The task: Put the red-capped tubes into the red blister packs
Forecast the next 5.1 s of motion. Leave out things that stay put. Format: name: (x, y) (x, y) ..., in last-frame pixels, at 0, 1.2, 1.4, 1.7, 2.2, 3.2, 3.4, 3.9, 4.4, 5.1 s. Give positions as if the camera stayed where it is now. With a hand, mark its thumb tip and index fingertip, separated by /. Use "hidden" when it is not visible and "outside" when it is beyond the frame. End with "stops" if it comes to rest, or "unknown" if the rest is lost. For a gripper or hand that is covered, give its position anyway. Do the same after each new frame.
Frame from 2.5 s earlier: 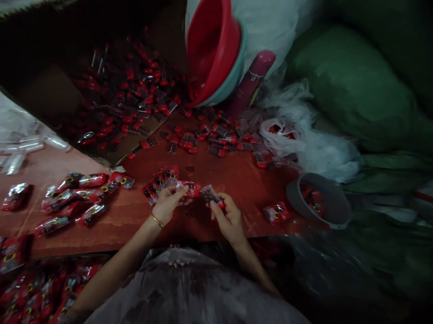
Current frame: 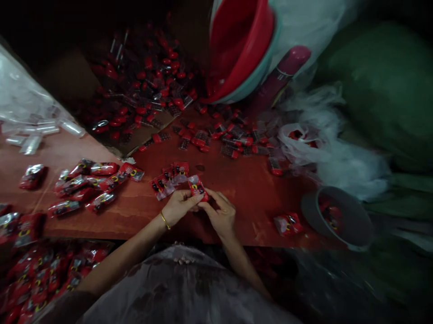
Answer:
red blister pack: (197, 187) (122, 198) stops
red-capped tube: hidden hidden hidden hidden hidden (228, 176) (226, 178) (230, 194) (220, 208) (218, 193)
red blister pack: (183, 172) (183, 172) (183, 172) (183, 172) (188, 169) (201, 177) (202, 180) (205, 183) (209, 190) (205, 179)
left hand: (205, 195)/(206, 199) (183, 175)/(185, 167) (181, 175)/(183, 171) (184, 171)/(184, 169) (189, 173)/(190, 169) (203, 181)/(196, 184) (203, 177)/(196, 179) (202, 178)/(197, 183) (208, 187)/(203, 194) (213, 189)/(211, 188)
right hand: (202, 201)/(205, 191) (193, 183)/(191, 178) (194, 180)/(192, 177) (195, 142)/(200, 131) (205, 174)/(207, 165) (207, 185)/(202, 189) (228, 181)/(218, 171) (230, 198)/(225, 196) (223, 208)/(218, 211) (217, 197)/(212, 203)

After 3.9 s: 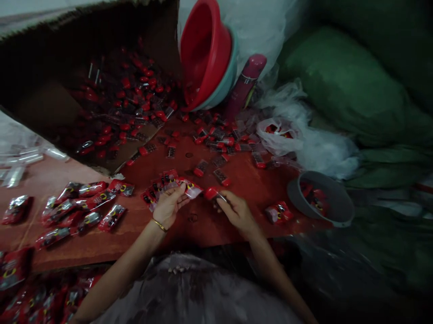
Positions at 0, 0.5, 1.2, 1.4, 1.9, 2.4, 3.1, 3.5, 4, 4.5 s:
red-capped tube: (216, 194) (207, 210) (203, 196) (204, 196) (191, 196) hidden hidden hidden hidden hidden
red blister pack: (189, 188) (194, 195) (188, 184) (191, 183) (180, 182) (158, 194) (50, 211) stops
red blister pack: hidden hidden hidden hidden hidden (171, 180) (171, 180) (178, 177) (187, 188) (186, 183)
left hand: (187, 184)/(184, 190) (193, 192)/(191, 199) (198, 193)/(198, 192) (200, 195)/(201, 196) (190, 188)/(191, 193) (168, 196)/(172, 198) (176, 182)/(177, 175) (179, 180)/(180, 175) (190, 188)/(188, 189) (189, 183)/(184, 184)
right hand: (217, 199)/(213, 198) (210, 209)/(207, 214) (204, 200)/(201, 206) (204, 198)/(199, 201) (199, 202)/(197, 205) (178, 196)/(183, 200) (208, 185)/(208, 181) (197, 186)/(194, 180) (195, 188)/(194, 197) (221, 178)/(213, 172)

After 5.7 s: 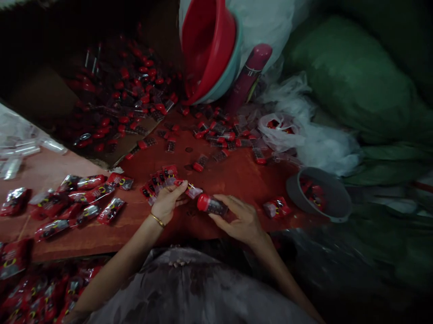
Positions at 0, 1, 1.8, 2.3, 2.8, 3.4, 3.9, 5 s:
red-capped tube: (212, 205) (196, 196) (199, 194) (196, 192) (194, 194) (200, 192) (198, 194) (202, 189)
red blister pack: (189, 189) (179, 177) (189, 173) (187, 173) (179, 174) (181, 176) (185, 178) (185, 175)
left hand: (189, 182)/(187, 188) (194, 184)/(194, 184) (190, 187)/(197, 187) (191, 183)/(190, 184) (179, 173)/(177, 176) (179, 174)/(180, 178) (183, 176)/(183, 181) (195, 186)/(191, 185)
right hand: (215, 212)/(212, 198) (193, 201)/(194, 187) (194, 197)/(196, 189) (192, 196)/(197, 185) (191, 200)/(195, 188) (200, 199)/(199, 194) (210, 200)/(197, 194) (199, 192)/(200, 187)

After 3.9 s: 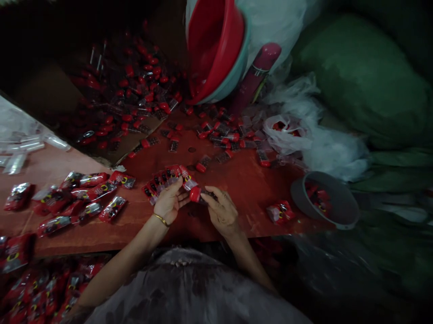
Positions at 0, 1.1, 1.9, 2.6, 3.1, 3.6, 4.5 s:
red blister pack: (187, 179) (188, 176) (179, 183) (181, 182) (178, 188) (41, 223) (41, 223)
red blister pack: hidden hidden hidden hidden (172, 176) (172, 176) (176, 165)
stack of empty red blister packs: (160, 184) (160, 184) (160, 184) (160, 184) (160, 184) (160, 184) (162, 173)
left hand: (185, 176)/(185, 182) (198, 188)/(193, 186) (199, 187)/(201, 184) (195, 191)/(198, 193) (185, 194)/(192, 197) (33, 220)/(56, 209) (175, 174)/(168, 163)
right hand: (212, 202)/(199, 196) (201, 193)/(202, 188) (197, 198)/(194, 194) (194, 198)/(190, 196) (182, 200)/(192, 206) (193, 182)/(193, 183) (200, 185)/(201, 176)

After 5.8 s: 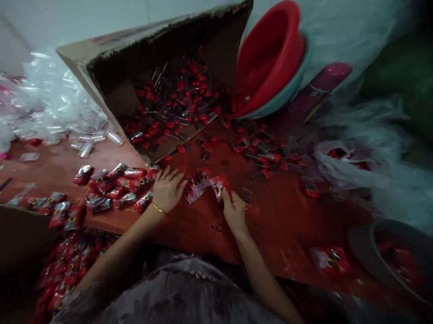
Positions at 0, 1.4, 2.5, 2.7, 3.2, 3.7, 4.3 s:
red blister pack: (143, 202) (131, 209) stops
red-capped tube: (248, 200) (248, 200) (243, 198) (240, 209) (233, 220) stops
red blister pack: (220, 187) (213, 195) (214, 191) (215, 191) (218, 196) stops
left hand: (191, 182)/(190, 173) (219, 195)/(213, 197) (216, 187)/(210, 189) (216, 187)/(212, 190) (219, 193)/(213, 197) (219, 193)/(214, 198) (222, 195)/(217, 200)
right hand: (222, 188)/(218, 198) (219, 199)/(216, 209) (246, 206)/(242, 199) (245, 216)/(241, 220) (238, 226)/(237, 230) stops

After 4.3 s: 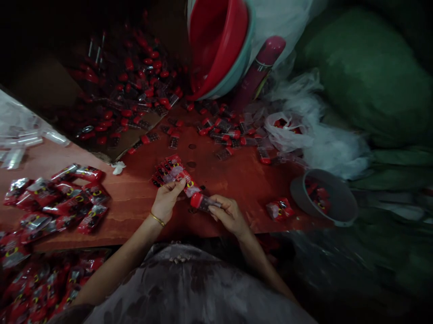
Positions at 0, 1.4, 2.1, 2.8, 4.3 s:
red-capped tube: (205, 202) (199, 192) (195, 190) (191, 185) hidden
red blister pack: (187, 184) (187, 181) (184, 177) (184, 175) (101, 193)
left hand: (189, 180)/(187, 186) (197, 186)/(196, 186) (191, 186)/(196, 189) (186, 186)/(190, 191) unknown
right hand: (210, 207)/(210, 212) (199, 199)/(196, 204) (195, 195)/(193, 200) (191, 192)/(189, 198) (209, 141)/(214, 129)

